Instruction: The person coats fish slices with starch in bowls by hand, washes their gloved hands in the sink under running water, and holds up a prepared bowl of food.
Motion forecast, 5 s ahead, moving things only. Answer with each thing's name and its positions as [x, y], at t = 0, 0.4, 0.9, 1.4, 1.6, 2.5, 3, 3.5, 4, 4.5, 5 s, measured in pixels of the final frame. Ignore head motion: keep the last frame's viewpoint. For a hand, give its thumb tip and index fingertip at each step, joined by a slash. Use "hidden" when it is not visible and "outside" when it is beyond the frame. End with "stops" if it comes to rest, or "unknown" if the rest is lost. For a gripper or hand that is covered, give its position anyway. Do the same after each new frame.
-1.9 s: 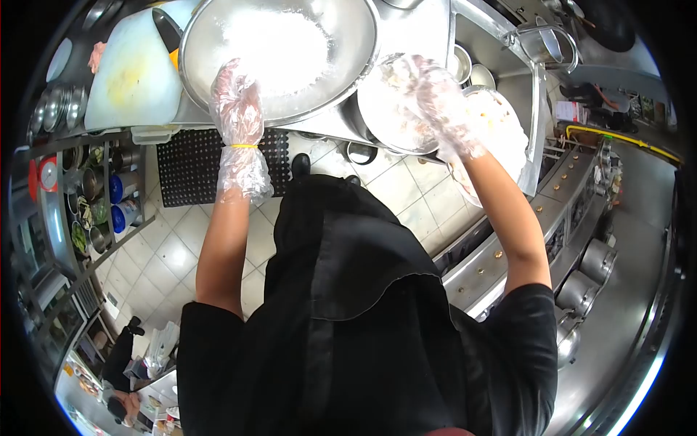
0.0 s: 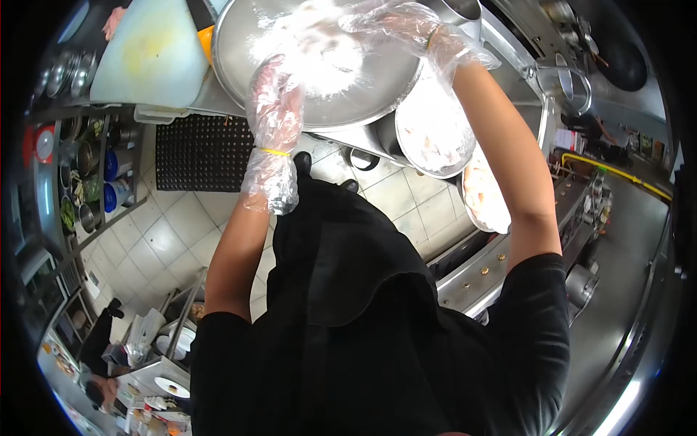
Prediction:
handful of starch-coated fish slices: hidden [433, 128] [441, 128] [464, 101] [397, 32] hidden hidden hidden hidden hidden hidden
handful of fish slices: hidden hidden hidden hidden hidden hidden [539, 179] [565, 186] [459, 142] [453, 140] [447, 138]
left hand: [302, 83]/[287, 60] [294, 84]/[275, 61] [299, 85]/[280, 62] [291, 86]/[276, 63] [290, 88]/[268, 63] [495, 208]/[512, 180] [492, 207]/[505, 177] [479, 152]/[470, 111] [427, 139]/[421, 101] [427, 140]/[419, 101] [433, 175]/[415, 130]
right hand: [395, 28]/[376, 21] [420, 143]/[416, 113] [437, 137]/[433, 113] [459, 114]/[453, 104] [411, 59]/[396, 46] [521, 194]/[538, 168] [522, 177]/[524, 159] [547, 176]/[546, 160] [488, 135]/[483, 117] [509, 166]/[516, 138] [527, 171]/[526, 158]

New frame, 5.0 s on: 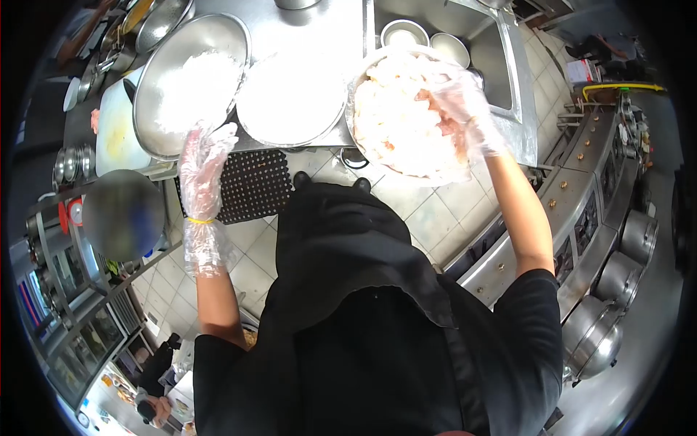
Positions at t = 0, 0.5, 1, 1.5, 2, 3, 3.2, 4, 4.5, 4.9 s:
handful of fish slices: [276, 104] [283, 104] [287, 105] [261, 107] [251, 103] [219, 104] [299, 105] [278, 100] [288, 94] [244, 57]
left hand: [219, 149]/[205, 122] [169, 123]/[159, 106] [170, 125]/[159, 108] [164, 126]/[155, 108] [165, 127]/[157, 108] [165, 127]/[157, 109] [165, 127]/[158, 109] [159, 131]/[151, 114] [153, 206]/[142, 197] [207, 256]/[206, 253]
right hand: [425, 82]/[425, 69] [304, 89]/[299, 74] [309, 94]/[316, 89] [281, 84]/[286, 77] [264, 96]/[270, 74] [260, 90]/[261, 73] [312, 108]/[314, 97] [285, 101]/[290, 83] [303, 107]/[292, 93] [277, 70]/[286, 58]

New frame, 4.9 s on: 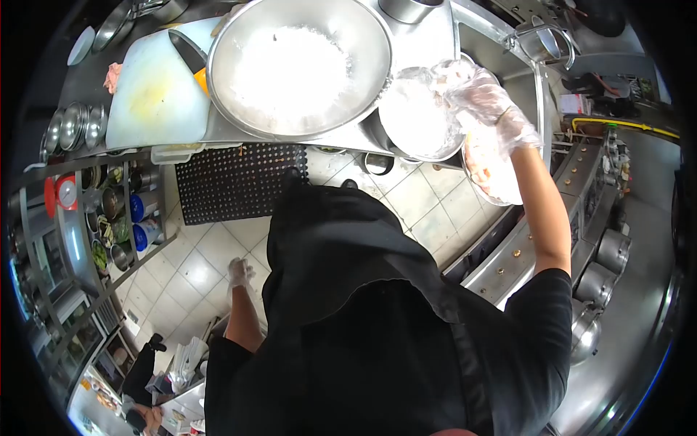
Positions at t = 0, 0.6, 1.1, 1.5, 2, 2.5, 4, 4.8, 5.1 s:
handful of fish slices: hidden hidden hidden hidden hidden [529, 172] [535, 152] [421, 118] [421, 130]
left hand: [243, 256]/[238, 252] [200, 178]/[203, 175] [213, 195]/[215, 185] [214, 183]/[215, 176] [237, 183]/[238, 174] [464, 189]/[476, 164] [451, 99]/[446, 84] [255, 68]/[249, 50] [234, 80]/[228, 66]
right hand: [446, 94]/[446, 83] [408, 50]/[409, 41] [405, 117]/[400, 102] [416, 98]/[423, 87] [375, 47]/[369, 28] [528, 183]/[532, 159] [533, 154]/[529, 142] [418, 113]/[413, 97] [423, 131]/[423, 126]

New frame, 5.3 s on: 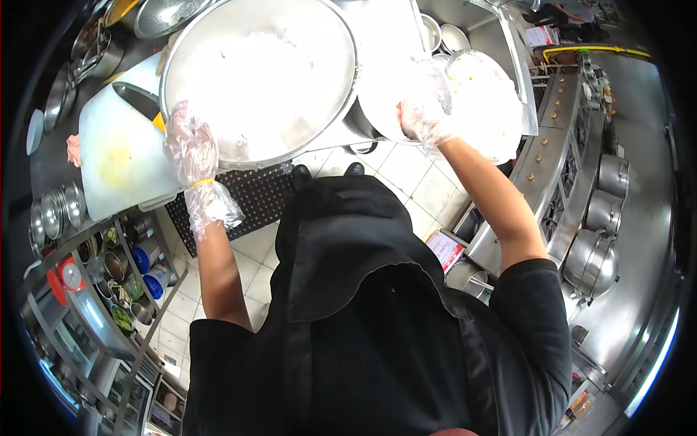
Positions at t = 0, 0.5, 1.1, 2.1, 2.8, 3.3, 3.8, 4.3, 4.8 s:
handful of fish slices: [406, 109] [408, 89] [414, 104] [413, 104] [408, 93] [411, 97] [406, 99] [392, 96] [414, 93]
right hand: [397, 111]/[401, 111] [412, 91]/[401, 81] [406, 97]/[402, 83] [407, 86]/[402, 80] [416, 87]/[414, 80] [405, 98]/[402, 86] [397, 101]/[390, 89] [383, 92]/[381, 78] [406, 80]/[397, 80]

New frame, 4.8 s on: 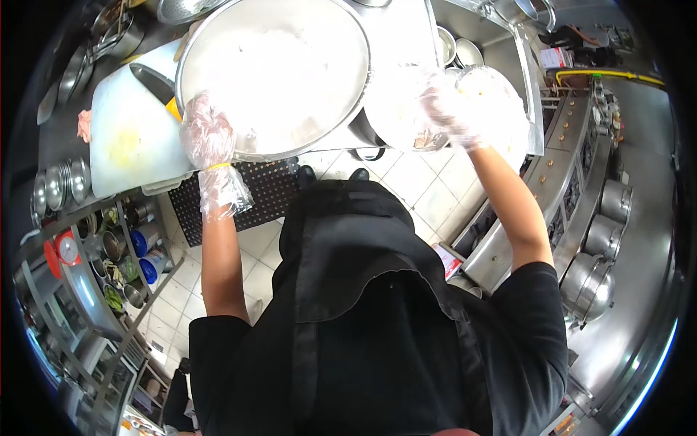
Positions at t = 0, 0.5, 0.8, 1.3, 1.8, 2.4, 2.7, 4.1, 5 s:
handful of fish slices: [425, 104] [276, 58] hidden hidden hidden hidden hidden hidden hidden
left hand: [215, 109]/[209, 92] [213, 107]/[209, 94] [216, 108]/[213, 96] [214, 104]/[207, 95] [213, 111]/[203, 95] [212, 107]/[205, 94] [210, 108]/[204, 95] [213, 109]/[208, 95] [472, 109]/[476, 91]
right hand: [418, 90]/[409, 90] [323, 43]/[304, 40] [400, 68]/[391, 53] [412, 93]/[402, 86] [422, 90]/[414, 85] [405, 71]/[400, 60] [422, 97]/[417, 82] [410, 94]/[404, 84] [533, 129]/[534, 107]

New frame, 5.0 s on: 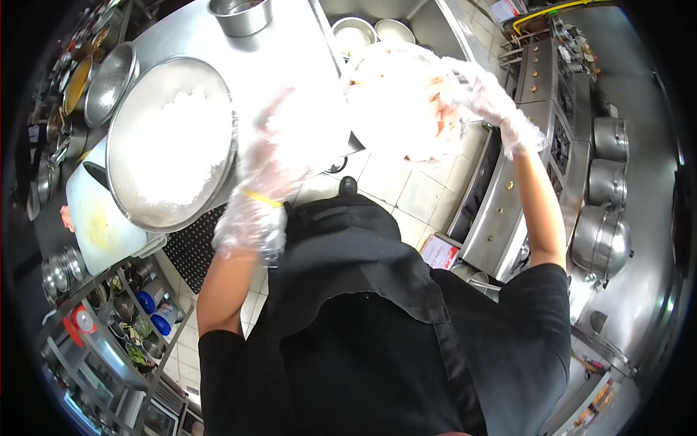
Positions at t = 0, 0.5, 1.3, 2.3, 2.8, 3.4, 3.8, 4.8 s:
handful of fish slices: hidden [421, 88] [405, 60] [288, 138] [296, 135] [303, 120] [304, 115] [276, 125]
left hand: [304, 116]/[306, 91] [410, 133]/[402, 96] [162, 198]/[139, 188] [150, 196]/[134, 184] [151, 196]/[135, 184] [150, 198]/[137, 188] [146, 199]/[133, 187] [138, 195]/[131, 184]
right hand: [449, 91]/[444, 64] [435, 95]/[424, 82] [398, 68]/[386, 63] [285, 134]/[269, 111] [278, 123]/[274, 118] [302, 121]/[303, 123] [297, 129]/[288, 119] [258, 126]/[262, 119]

